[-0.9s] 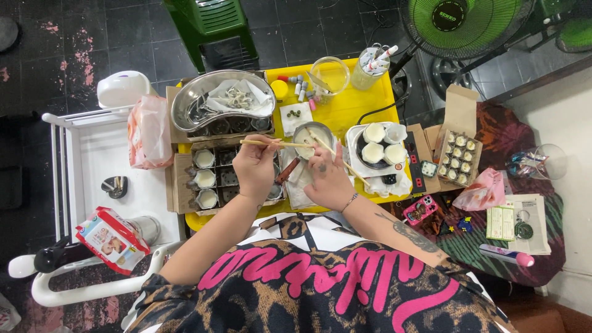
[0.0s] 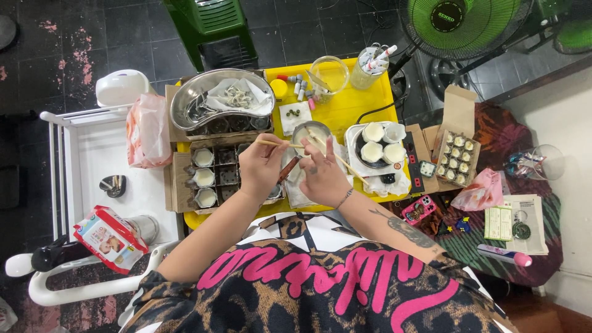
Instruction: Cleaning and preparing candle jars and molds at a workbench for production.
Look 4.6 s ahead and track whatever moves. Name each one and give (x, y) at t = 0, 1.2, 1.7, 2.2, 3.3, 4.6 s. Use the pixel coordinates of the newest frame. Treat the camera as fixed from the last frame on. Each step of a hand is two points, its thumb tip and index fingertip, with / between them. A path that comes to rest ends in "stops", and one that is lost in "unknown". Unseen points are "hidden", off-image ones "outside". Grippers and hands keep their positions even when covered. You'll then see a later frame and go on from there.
wooden chopstick: (285, 144) (273, 135) (291, 139) (296, 139) (272, 137) (284, 143)
left hand: (286, 145)/(281, 144) (273, 131)/(266, 134) (290, 133)/(280, 134) (304, 136)/(292, 137) (275, 134)/(265, 136) (281, 141)/(275, 140)
right hand: (306, 178)/(302, 163) (313, 176)/(319, 157) (306, 173)/(305, 156) (301, 174)/(293, 158) (313, 177)/(308, 165) (316, 172)/(311, 156)

